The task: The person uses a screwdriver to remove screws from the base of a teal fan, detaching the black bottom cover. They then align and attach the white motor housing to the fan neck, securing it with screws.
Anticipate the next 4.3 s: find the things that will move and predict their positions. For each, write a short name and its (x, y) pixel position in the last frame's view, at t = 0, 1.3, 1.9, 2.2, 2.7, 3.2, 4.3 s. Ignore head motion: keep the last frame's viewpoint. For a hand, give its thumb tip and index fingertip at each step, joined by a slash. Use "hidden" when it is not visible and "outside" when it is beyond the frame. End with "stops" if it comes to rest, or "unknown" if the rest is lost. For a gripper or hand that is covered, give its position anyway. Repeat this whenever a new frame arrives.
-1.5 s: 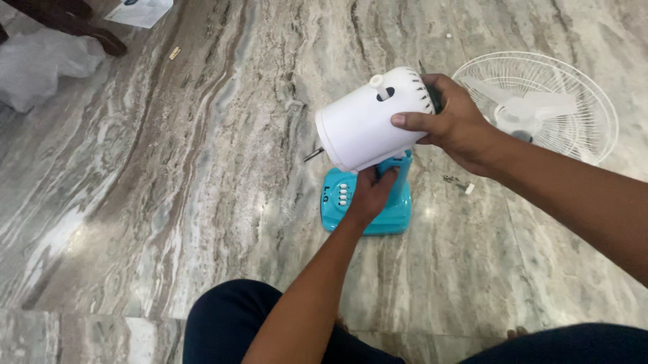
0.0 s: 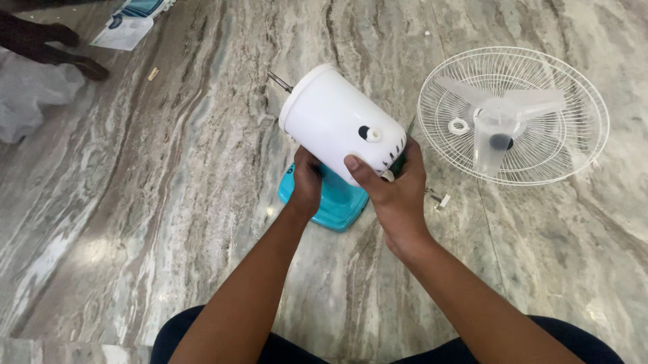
white fan motor housing: (342, 124) (291, 136) (266, 145) (257, 135) (251, 124) (254, 128) (258, 129)
teal fan base with neck: (326, 194) (299, 187) stops
green screwdriver: (404, 148) (425, 136) (416, 168) (413, 162) (315, 143) (311, 147) (311, 148)
left hand: (314, 151)/(326, 143) (288, 151)/(252, 101) (255, 164)/(240, 101) (247, 146)/(244, 101) (232, 115)/(247, 108) (236, 121)/(252, 111) (242, 122)/(256, 107)
right hand: (352, 161)/(386, 135) (414, 153)/(416, 148) (414, 182)/(418, 181) (404, 180)/(410, 178) (299, 159)/(299, 155) stops

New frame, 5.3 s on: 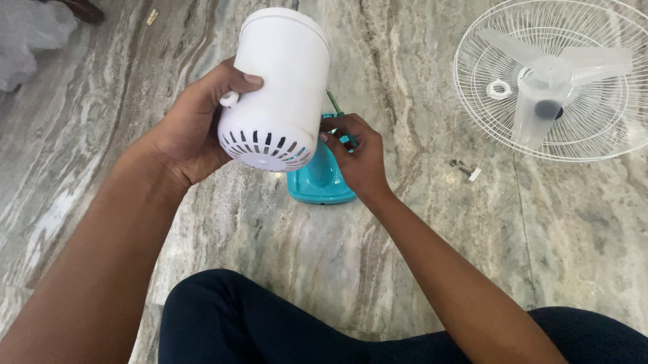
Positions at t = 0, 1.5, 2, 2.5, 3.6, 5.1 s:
white fan motor housing: (276, 90) (276, 90) (275, 86) (280, 75) (283, 86) (273, 82)
green screwdriver: (339, 115) (339, 115) (348, 105) (349, 83) (358, 74) (230, 25)
left hand: (256, 83)/(274, 66) (256, 86)/(275, 51) (247, 66)/(278, 81) (230, 63)/(279, 73) (232, 91)/(274, 91) (244, 89)/(275, 84)
right hand: (322, 136)/(321, 124) (324, 129)/(326, 124) (328, 123)/(327, 108) (300, 154)/(328, 75) (300, 173)/(333, 71) (259, 90)/(244, 67)

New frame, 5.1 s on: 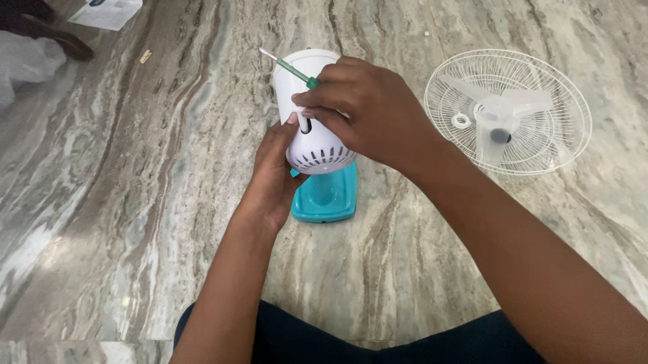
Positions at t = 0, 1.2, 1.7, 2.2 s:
white fan motor housing: (313, 113) (326, 110) (324, 115) (316, 108)
green screwdriver: (300, 75) (308, 70) (307, 71) (316, 46)
left hand: (291, 117)/(300, 117) (364, 149)/(303, 106) (344, 180)/(267, 124) (339, 187)/(302, 153)
right hand: (313, 117)/(304, 101) (330, 104)/(321, 94) (320, 106)/(318, 94) (320, 82)/(321, 74)

